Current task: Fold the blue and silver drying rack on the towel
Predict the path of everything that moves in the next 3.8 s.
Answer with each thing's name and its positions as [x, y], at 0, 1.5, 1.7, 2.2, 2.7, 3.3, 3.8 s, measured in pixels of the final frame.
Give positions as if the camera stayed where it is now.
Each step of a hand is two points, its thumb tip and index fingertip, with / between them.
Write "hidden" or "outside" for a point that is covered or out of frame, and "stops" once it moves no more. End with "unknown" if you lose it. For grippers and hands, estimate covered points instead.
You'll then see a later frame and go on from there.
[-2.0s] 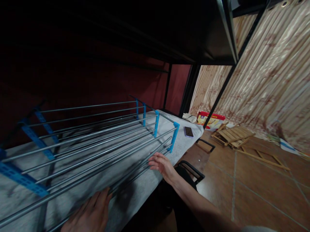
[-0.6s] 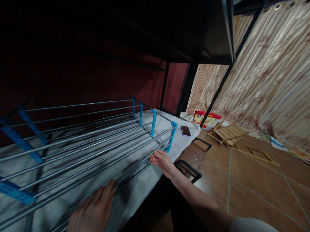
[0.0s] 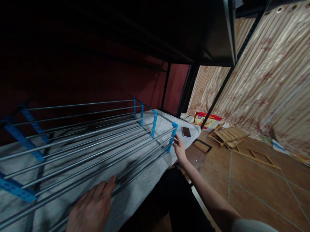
blue and silver drying rack: [108, 144] [97, 155] [94, 156] stops
left hand: [102, 195]/[114, 180] outside outside outside outside outside outside
right hand: [173, 144]/[174, 134] [141, 166]/[127, 170] [120, 183]/[108, 180] outside outside outside outside

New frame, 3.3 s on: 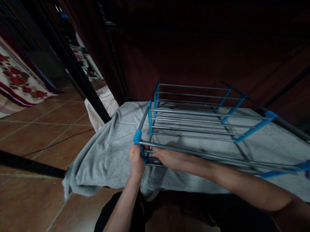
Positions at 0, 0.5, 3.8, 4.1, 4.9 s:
blue and silver drying rack: [194, 128] [193, 128] [208, 126] [227, 127] [238, 125]
right hand: [151, 157]/[148, 154] [150, 157]/[148, 152] [225, 170]/[228, 152] [236, 161]/[240, 143] outside

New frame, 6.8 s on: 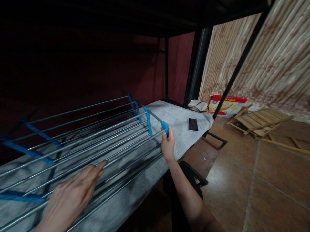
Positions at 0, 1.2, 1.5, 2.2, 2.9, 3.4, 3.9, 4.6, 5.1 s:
blue and silver drying rack: [109, 142] [103, 144] [89, 155] [76, 164] [76, 164] [78, 162] [78, 162] stops
left hand: [97, 177]/[109, 159] [98, 172]/[105, 160] [100, 177]/[108, 164] outside outside outside outside outside outside
right hand: [164, 133]/[163, 126] [163, 134]/[162, 127] [161, 136]/[171, 124] [129, 160]/[121, 157] [130, 157]/[125, 154] stops

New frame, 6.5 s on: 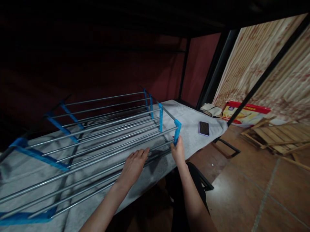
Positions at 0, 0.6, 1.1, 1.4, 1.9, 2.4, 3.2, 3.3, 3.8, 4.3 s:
left hand: [145, 158]/[149, 151] [145, 153]/[148, 147] [144, 153]/[148, 148] [144, 153]/[148, 148] [143, 162]/[152, 154] [147, 164]/[151, 158] [145, 161]/[150, 155] stops
right hand: [173, 144]/[174, 136] [175, 140]/[175, 135] [175, 139]/[173, 140] [174, 140]/[173, 140] [176, 148]/[175, 138] [175, 153]/[172, 148] [173, 147]/[173, 146] stops

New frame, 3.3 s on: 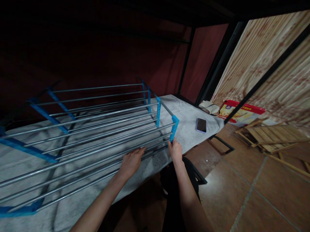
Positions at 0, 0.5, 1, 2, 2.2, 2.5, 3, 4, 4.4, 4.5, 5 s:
blue and silver drying rack: [115, 126] [116, 126] [115, 126] [115, 130] [109, 131] [111, 128] [111, 131] [107, 134] stops
left hand: [141, 154]/[146, 149] [141, 154]/[146, 149] [141, 155]/[147, 149] [129, 173]/[134, 163] [118, 177]/[124, 167] [118, 174]/[124, 167] [110, 182]/[115, 173] [45, 212]/[42, 210] [47, 209]/[44, 211] [47, 209]/[44, 211] [48, 208]/[47, 208]
right hand: [169, 142]/[170, 141] [170, 142]/[170, 141] [169, 142]/[170, 142] [169, 145]/[171, 143] [170, 148]/[169, 143] [172, 150]/[168, 144] [170, 151]/[170, 150] [113, 178]/[110, 176] stops

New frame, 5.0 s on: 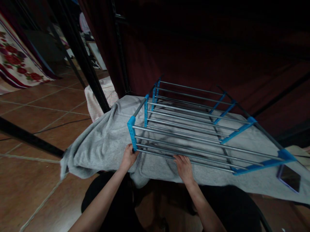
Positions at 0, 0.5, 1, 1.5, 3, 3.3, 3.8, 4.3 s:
left hand: [139, 151]/[138, 150] [139, 151]/[138, 149] [131, 138]/[131, 135] [137, 100]/[143, 102] [146, 109]/[145, 103] stops
right hand: [176, 160]/[172, 157] [175, 160]/[172, 156] [183, 171]/[174, 166] [183, 111]/[180, 108] [168, 110]/[168, 112] stops

